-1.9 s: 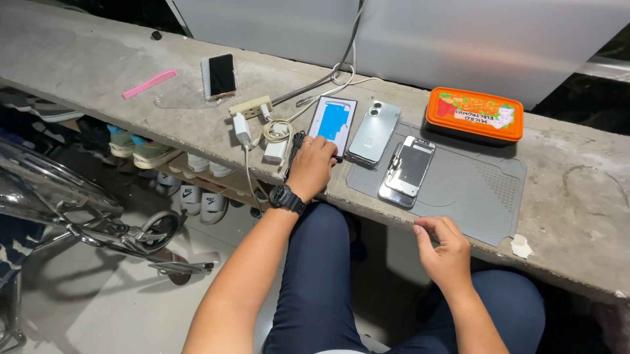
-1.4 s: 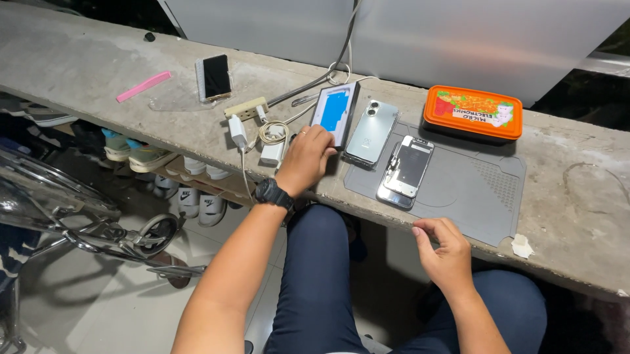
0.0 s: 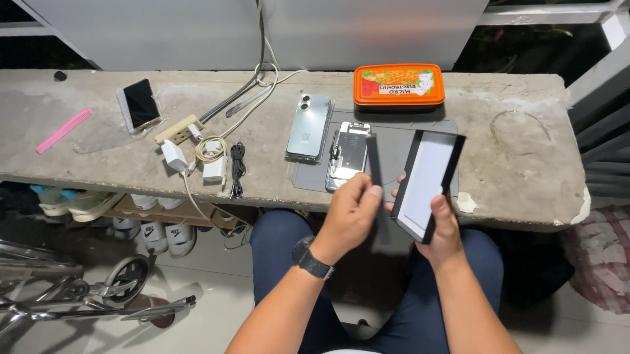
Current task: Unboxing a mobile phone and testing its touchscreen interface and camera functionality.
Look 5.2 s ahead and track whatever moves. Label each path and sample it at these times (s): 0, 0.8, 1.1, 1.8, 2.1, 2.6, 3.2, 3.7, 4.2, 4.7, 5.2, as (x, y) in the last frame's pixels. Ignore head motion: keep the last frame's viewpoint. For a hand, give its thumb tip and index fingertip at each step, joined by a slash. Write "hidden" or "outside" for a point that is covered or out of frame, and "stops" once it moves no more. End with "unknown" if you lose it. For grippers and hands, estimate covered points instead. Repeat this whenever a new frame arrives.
black box tray with white insert and blue film: (377, 189) (359, 190) (354, 189) (309, 210) (309, 213) (311, 212) (316, 211) (320, 206) (320, 214) (320, 215) (305, 199)
black box lid with white lining: (427, 185) (420, 191) (413, 191) (399, 184) (397, 183) (385, 181) (383, 184) (374, 199) (343, 206) (332, 207) (322, 212)
left hand: (373, 187)/(371, 202) (332, 184)/(345, 177) (326, 184)/(339, 178) (277, 176)/(337, 163) (267, 169)/(331, 167) (279, 175)/(331, 164) (283, 180)/(326, 160) (290, 188)/(323, 165) (307, 198)/(326, 162) (302, 197)/(327, 163) (312, 208)/(322, 161)
right hand: (440, 196)/(414, 170) (459, 198)/(416, 163) (453, 197)/(406, 163) (433, 199)/(386, 167) (435, 196)/(384, 169) (429, 184)/(372, 176) (424, 182)/(370, 177) (386, 226)/(379, 191) (335, 239)/(353, 193) (325, 245)/(345, 195) (325, 246)/(336, 201)

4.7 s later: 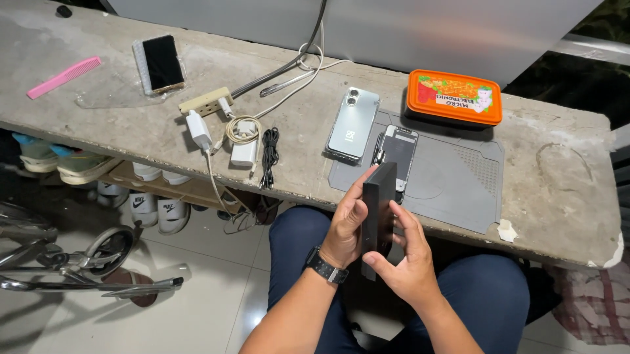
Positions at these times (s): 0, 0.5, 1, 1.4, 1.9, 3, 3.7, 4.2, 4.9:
black box tray with white insert and blue film: (367, 222) (350, 203) hidden hidden hidden hidden hidden hidden hidden
black box lid with white lining: (381, 216) (367, 220) (384, 214) (468, 139) (461, 96) stops
loose phone screen assembly: (397, 153) (397, 153) (397, 153) (397, 153) (397, 153) (401, 157) (400, 155) (397, 167) (435, 165)
smartphone in dark case: hidden hidden hidden hidden hidden (392, 191) (393, 190) (384, 163) (385, 160)
left hand: (361, 203)/(377, 167) (364, 215)/(372, 164) (357, 197)/(381, 196) (358, 198)/(388, 181) (366, 200)/(392, 185) (400, 206)/(374, 165) (380, 184)/(363, 160) (378, 191)/(360, 159) (371, 190)/(352, 159)
right hand: (366, 255)/(391, 204) (364, 254)/(380, 209) (410, 230)/(392, 226) (454, 174)/(457, 156) (445, 108)/(430, 121) (403, 178)/(423, 154) (415, 178)/(414, 163) (421, 181)/(418, 163) (452, 183)/(449, 160)

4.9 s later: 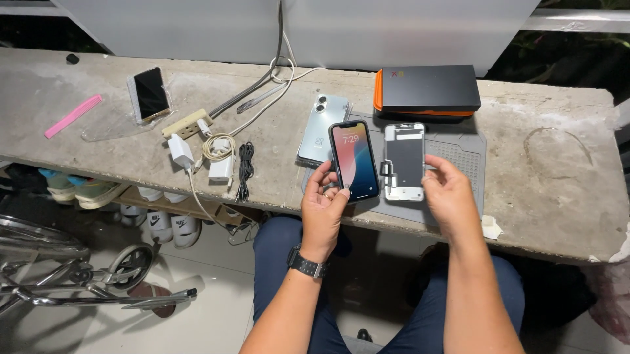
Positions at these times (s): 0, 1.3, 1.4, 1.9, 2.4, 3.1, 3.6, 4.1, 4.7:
smartphone in dark case: (354, 161) (401, 159) (397, 159) (408, 153) (410, 154) stops
left hand: (346, 192)/(325, 164) (354, 135)/(394, 128) (355, 140)/(390, 128) (381, 177)/(389, 127) (382, 181)/(391, 126) (376, 154)/(394, 134) (376, 158)/(397, 142) (378, 156)/(396, 139) (387, 181)/(395, 135)
right hand: (425, 179)/(421, 156) (390, 194)/(414, 141) (391, 180)/(400, 151) (431, 165)/(420, 145) (426, 169)/(422, 145) (423, 166)/(415, 157) (422, 164)/(411, 163) (427, 163)/(410, 165) (398, 183)/(406, 165)

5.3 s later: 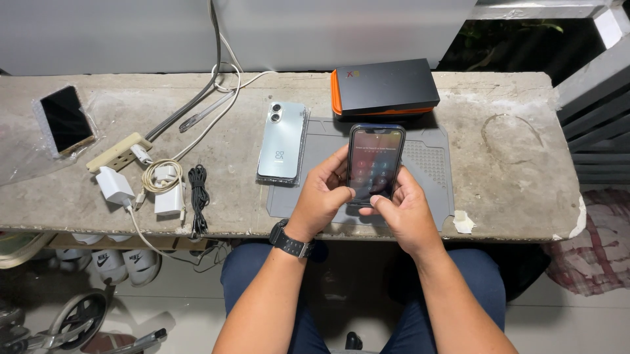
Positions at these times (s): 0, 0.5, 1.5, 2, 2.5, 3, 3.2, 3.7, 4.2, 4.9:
smartphone in dark case: (375, 165) (376, 166) (378, 167) (382, 169) (367, 171) (375, 171) (381, 171) (374, 167) (373, 161) (320, 147)
left hand: (353, 193)/(356, 139) (353, 193)/(358, 139) (357, 194)/(361, 143) (362, 190)/(366, 144) (364, 173)/(358, 155) (364, 175)/(367, 152) (371, 184)/(373, 151) (356, 200)/(363, 140) (358, 179)/(357, 136) (297, 147)/(310, 126)
right hand: (372, 196)/(373, 172) (372, 195)/(373, 173) (371, 188)/(375, 173) (375, 181)/(378, 173) (364, 190)/(365, 177) (373, 180)/(374, 174) (378, 177)/(379, 177) (371, 192)/(374, 174) (389, 182)/(385, 156) (387, 189)/(398, 166)

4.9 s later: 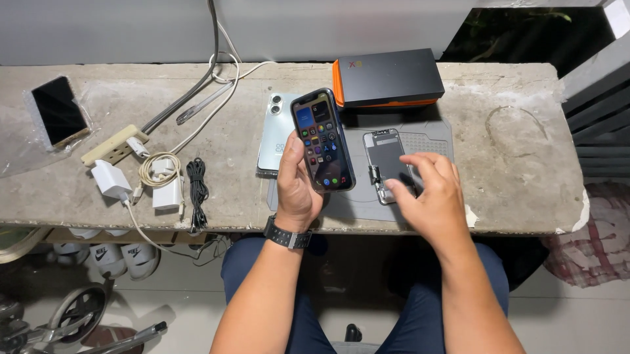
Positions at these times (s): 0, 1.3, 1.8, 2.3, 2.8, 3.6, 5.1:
loose phone screen assembly: (388, 165) (409, 153) (433, 160) stops
smartphone in dark case: (323, 141) (342, 152) (371, 158) (363, 156) (377, 153) (377, 159) (385, 189)
left hand: (299, 140)/(312, 118) (302, 147)/(333, 124) (356, 167)/(352, 123) (338, 162)/(335, 123) (344, 165)/(350, 124) (333, 146)/(360, 130) (367, 163)/(407, 175)
right hand: (390, 183)/(402, 160) (418, 164)/(422, 147) (380, 196)/(381, 150) (382, 198)/(377, 148) (384, 187)/(390, 144) (385, 182)/(386, 151) (391, 158)/(431, 118)

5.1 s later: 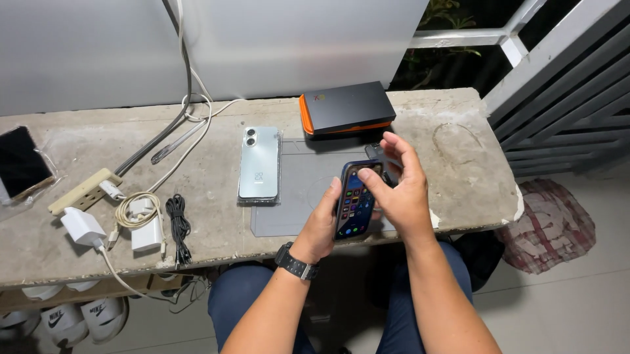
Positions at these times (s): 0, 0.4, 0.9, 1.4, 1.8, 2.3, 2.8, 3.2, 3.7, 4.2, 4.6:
smartphone in dark case: (357, 200) (354, 195) (350, 193) (353, 195) (345, 189) (342, 186) (318, 176) (329, 180) (309, 175) (297, 172) (305, 173)
left hand: (339, 178)/(375, 185) (334, 179)/(368, 184) (325, 173)/(359, 174) (328, 172)/(364, 174) (320, 170)/(355, 170) (316, 171)/(350, 164) (284, 163)/(331, 157) (302, 170)/(339, 156) (274, 165)/(320, 154) (259, 162)/(308, 149) (271, 163)/(316, 150)
right hand: (360, 171)/(387, 135) (350, 178)/(378, 139) (347, 183)/(386, 134) (339, 189)/(378, 137) (358, 179)/(390, 138) (343, 185)/(377, 140) (329, 212)/(358, 156) (323, 212)/(355, 151) (376, 177)/(377, 158) (347, 192)/(342, 187) (339, 205)/(324, 187)

